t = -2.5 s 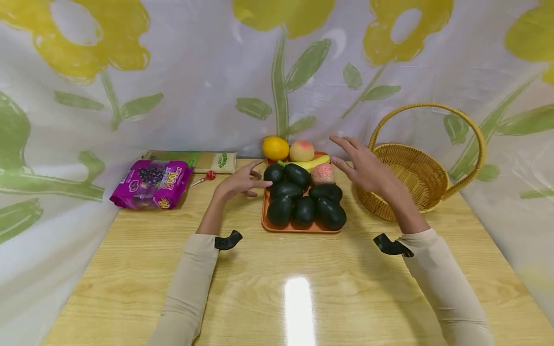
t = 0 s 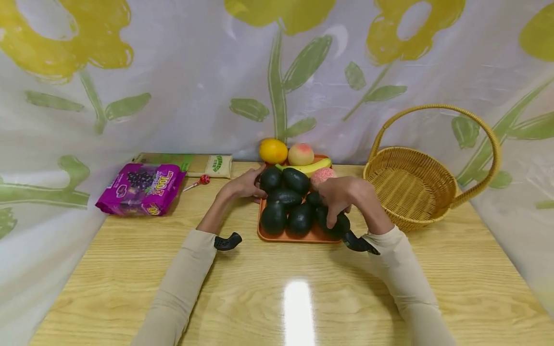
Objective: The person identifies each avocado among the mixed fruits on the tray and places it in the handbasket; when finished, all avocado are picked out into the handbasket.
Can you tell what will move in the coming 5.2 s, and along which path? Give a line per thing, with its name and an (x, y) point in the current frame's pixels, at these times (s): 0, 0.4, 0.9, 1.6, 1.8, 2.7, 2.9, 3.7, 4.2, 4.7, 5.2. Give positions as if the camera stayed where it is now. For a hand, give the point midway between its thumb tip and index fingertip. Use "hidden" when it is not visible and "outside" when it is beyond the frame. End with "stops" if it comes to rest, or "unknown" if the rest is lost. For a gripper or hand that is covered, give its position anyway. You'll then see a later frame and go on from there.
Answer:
dark green avocado: (333, 222) (337, 185) (361, 168) (391, 150) (396, 151) (414, 153) (411, 157) (387, 176) (391, 171) stops
right hand: (322, 218) (330, 187) (354, 168) (383, 148) (388, 148) (402, 152) (401, 156) (388, 169) (386, 168) (390, 166) (396, 158)

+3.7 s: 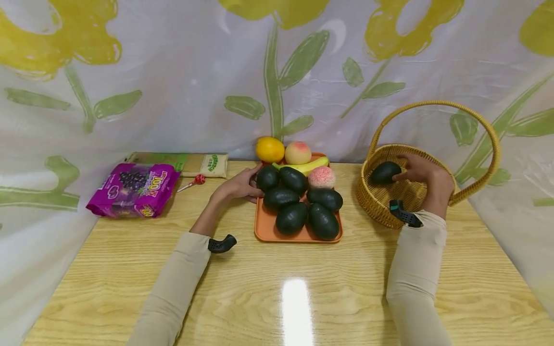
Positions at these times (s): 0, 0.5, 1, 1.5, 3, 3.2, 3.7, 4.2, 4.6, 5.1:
right hand: (386, 167) (384, 166) (388, 164) (394, 156) (317, 186) (314, 190) (311, 195) (309, 196) stops

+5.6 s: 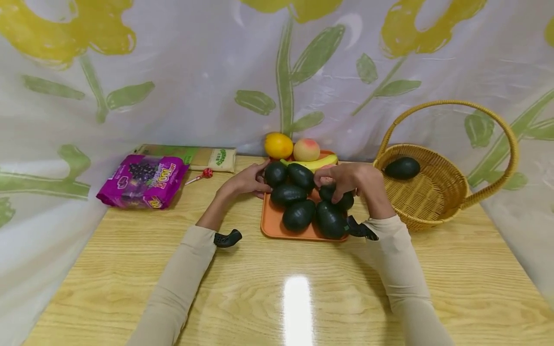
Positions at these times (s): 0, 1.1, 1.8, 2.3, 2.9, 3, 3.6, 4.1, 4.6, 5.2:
dark green avocado: (337, 196) (356, 163) (388, 149) (429, 149) (443, 164) (442, 166) (430, 178) (429, 177) stops
right hand: (320, 196) (340, 165) (378, 149) (414, 148) (431, 159) (430, 159) (426, 175) (428, 169) (425, 158) (402, 132)

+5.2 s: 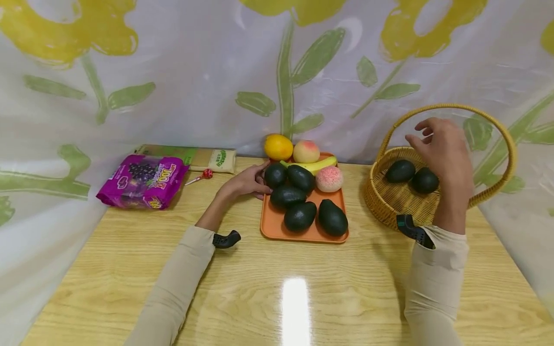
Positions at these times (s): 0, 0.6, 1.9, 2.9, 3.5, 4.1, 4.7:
dark green avocado: (332, 218) (332, 218) (332, 218) (332, 217) (332, 207) (338, 183) (381, 160)
right hand: (402, 134) (344, 174) (312, 206) (316, 213) (317, 208) (328, 185) (371, 161)

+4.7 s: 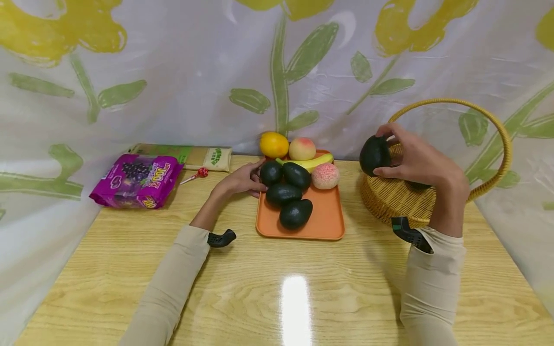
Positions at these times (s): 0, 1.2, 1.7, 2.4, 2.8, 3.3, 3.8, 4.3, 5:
dark green avocado: (376, 156) (380, 177) stops
right hand: (366, 157) (373, 177) (376, 176) (378, 173) (379, 172) (375, 170) (356, 170) (341, 176) (303, 201)

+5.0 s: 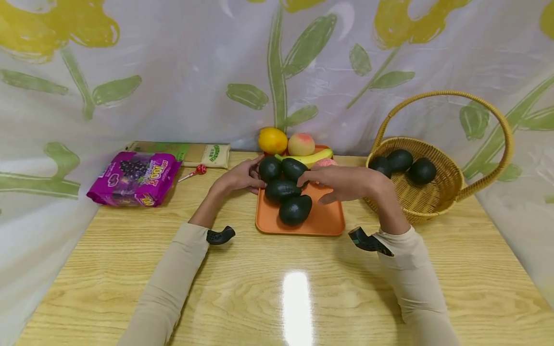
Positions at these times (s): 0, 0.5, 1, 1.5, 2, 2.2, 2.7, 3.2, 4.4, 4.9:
dark green avocado: (295, 210) (295, 210) (304, 215) (311, 214) (314, 215) (316, 211) (331, 194) (352, 171) (400, 157) (402, 168)
right hand: (302, 198) (292, 208) (300, 219) (296, 214) (300, 216) (302, 211) (318, 196) (337, 173) (383, 160) (389, 167)

